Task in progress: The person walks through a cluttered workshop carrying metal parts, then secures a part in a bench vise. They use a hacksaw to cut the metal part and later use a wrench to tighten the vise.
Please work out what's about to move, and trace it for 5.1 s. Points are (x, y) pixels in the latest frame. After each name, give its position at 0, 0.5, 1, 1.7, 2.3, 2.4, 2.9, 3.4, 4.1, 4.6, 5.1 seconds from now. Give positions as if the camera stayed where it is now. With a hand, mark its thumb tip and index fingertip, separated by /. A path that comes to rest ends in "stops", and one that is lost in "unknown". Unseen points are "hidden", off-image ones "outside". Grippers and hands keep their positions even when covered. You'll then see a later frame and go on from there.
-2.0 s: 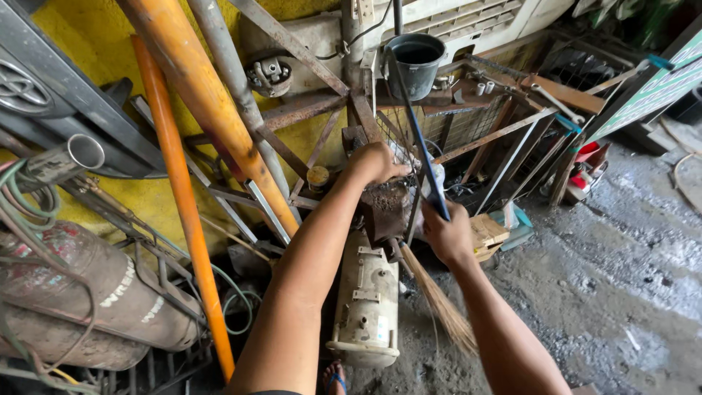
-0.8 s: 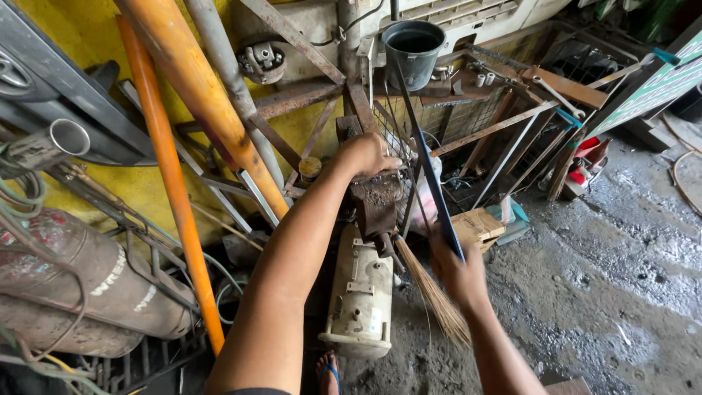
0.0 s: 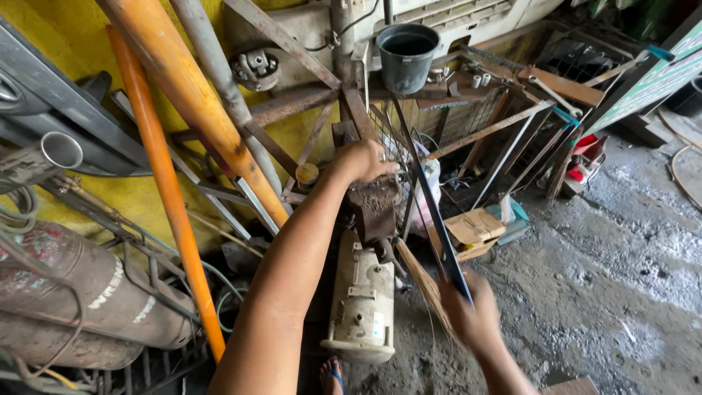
blue hacksaw: (430, 203) (433, 216) (448, 243) (406, 134) (412, 138) (428, 193) (422, 180) (410, 150) (449, 249) (441, 221) (417, 177)
right hand: (445, 279)/(439, 289) (446, 297)/(440, 294) (458, 298)/(453, 298) (416, 207)/(416, 223) (423, 213)/(425, 234) (450, 280)/(449, 290) (440, 253)/(441, 275) (423, 228)/(424, 244) (468, 333)/(469, 345) (466, 311)/(458, 321) (436, 253)/(438, 274)

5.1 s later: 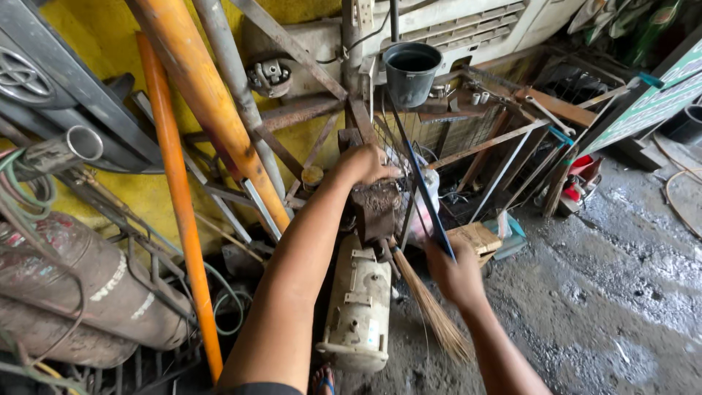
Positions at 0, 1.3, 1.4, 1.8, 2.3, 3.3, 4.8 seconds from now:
blue hacksaw: (417, 176) (453, 256) (431, 196) (447, 248) (446, 247) (428, 195) (408, 148)
left hand: (399, 175)/(378, 165) (398, 175)/(375, 170) (399, 175)/(379, 161) (399, 175)/(378, 170) (400, 175)/(381, 166) (399, 188)/(378, 170) (395, 199)/(381, 167)
right hand: (432, 246)/(434, 267) (471, 331)/(466, 331) (448, 262)/(443, 272) (467, 331)/(466, 345) (462, 327)/(464, 342) (444, 271)/(444, 289) (425, 219)/(423, 236)

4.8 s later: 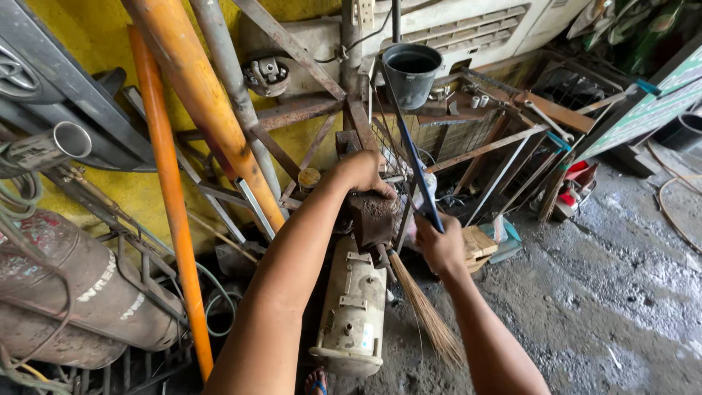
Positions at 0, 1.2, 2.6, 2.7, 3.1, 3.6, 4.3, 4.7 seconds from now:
blue hacksaw: (408, 148) (412, 152) (437, 242) (413, 184) (443, 254) (445, 257) (479, 232) (500, 181)
short metal rod: (392, 181) (393, 183) (392, 179) (390, 179) (394, 181) (394, 181) (383, 186) (376, 188)
left hand: (393, 201)/(380, 167) (395, 203)/(383, 167) (390, 199)/(377, 163) (390, 200)/(375, 163) (391, 202)/(375, 170) (391, 201)/(374, 174) (402, 196)/(389, 178) (405, 117)/(403, 108)
right hand: (423, 221)/(422, 239) (425, 233)/(423, 250) (450, 320)/(448, 335) (424, 252)/(423, 276) (462, 340)/(461, 350) (463, 341)/(461, 356) (469, 285)/(463, 292) (494, 246)/(489, 254)

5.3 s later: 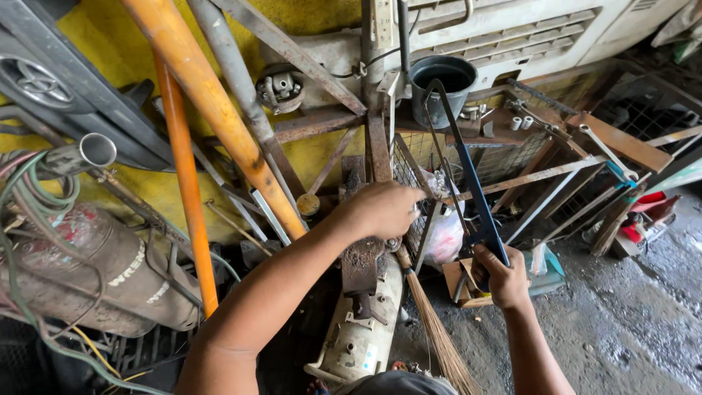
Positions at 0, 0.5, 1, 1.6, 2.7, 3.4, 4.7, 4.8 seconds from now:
blue hacksaw: (465, 181) (460, 176) (447, 204) (365, 155) (364, 164) stops
short metal rod: (375, 225) (375, 225) (375, 225) (375, 225) (392, 226) (396, 204) hidden hidden
steel vise handle: (371, 314) (371, 314) (371, 314) (371, 314) (376, 310) (371, 328) hidden hidden
left hand: (414, 216)/(423, 202) (397, 209)/(396, 210) (345, 171)/(340, 173) (322, 211)/(312, 212) (392, 243)/(393, 225) (404, 228)/(402, 212) (300, 98)/(290, 93) (302, 87)/(293, 86)
right hand: (479, 246)/(478, 262) (468, 236)/(468, 250) (452, 240)/(458, 254) (390, 179)/(394, 184) (394, 304)/(423, 327) (331, 339)/(345, 306) (406, 293)/(419, 292) (407, 293)/(419, 292)

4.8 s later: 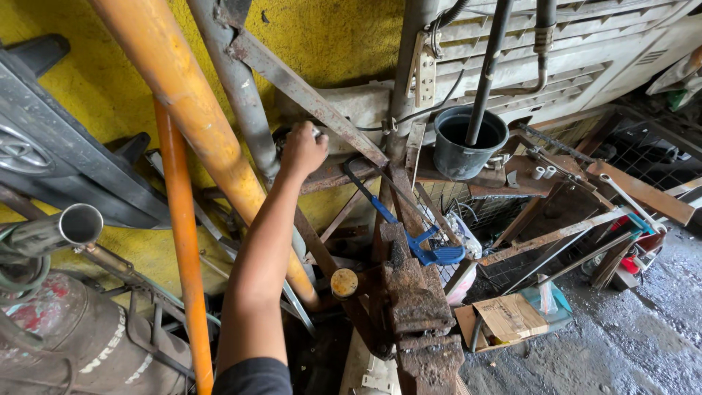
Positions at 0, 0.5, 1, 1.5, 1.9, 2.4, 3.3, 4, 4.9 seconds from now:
blue hacksaw: (389, 217) (389, 217) (389, 217) (389, 217) (389, 217) (389, 217) (387, 215) (418, 213) (584, 363)
short metal rod: (316, 133) (471, 311) (451, 313) (445, 311) (446, 311) (442, 317) (442, 317) (442, 317) (460, 298)
steel vise handle: hidden (441, 393) outside outside outside outside outside outside outside
left hand: (327, 137)/(316, 136) (480, 321)/(474, 311) (462, 317)/(455, 302) (465, 316)/(460, 304) (465, 319)/(459, 305) outside (472, 392)/outside outside (457, 293)/(441, 283)
right hand: (448, 361)/(457, 356) (441, 383)/(445, 371) outside outside/(394, 371) (485, 382)/(479, 368) (458, 373)/(435, 373) (414, 265)/(418, 242) (435, 242)/(460, 240) outside

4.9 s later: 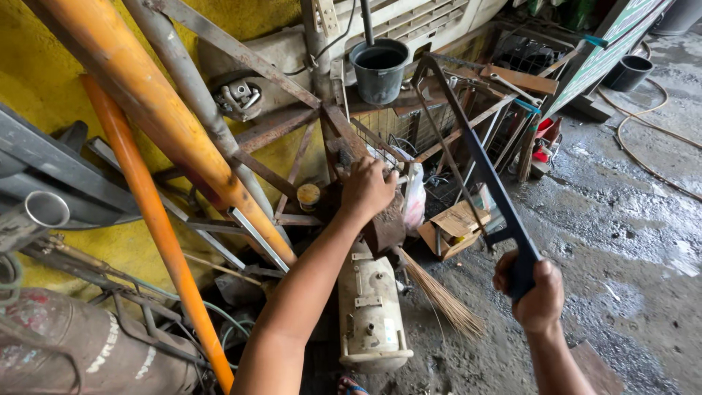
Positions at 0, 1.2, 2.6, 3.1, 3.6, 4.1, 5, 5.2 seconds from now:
blue hacksaw: (480, 176) (405, 158) (450, 257) (454, 254) (442, 228) (424, 197) (409, 162) (420, 193)
left hand: (394, 173)/(382, 173) (385, 168)/(371, 170) stops
right hand: (547, 265)/(503, 264) (413, 225)/(412, 232) (469, 344)/(473, 342) (475, 351)/(487, 366) (465, 320)/(477, 335) (447, 276)/(441, 276) (426, 236)/(431, 248) (445, 269)/(445, 277)

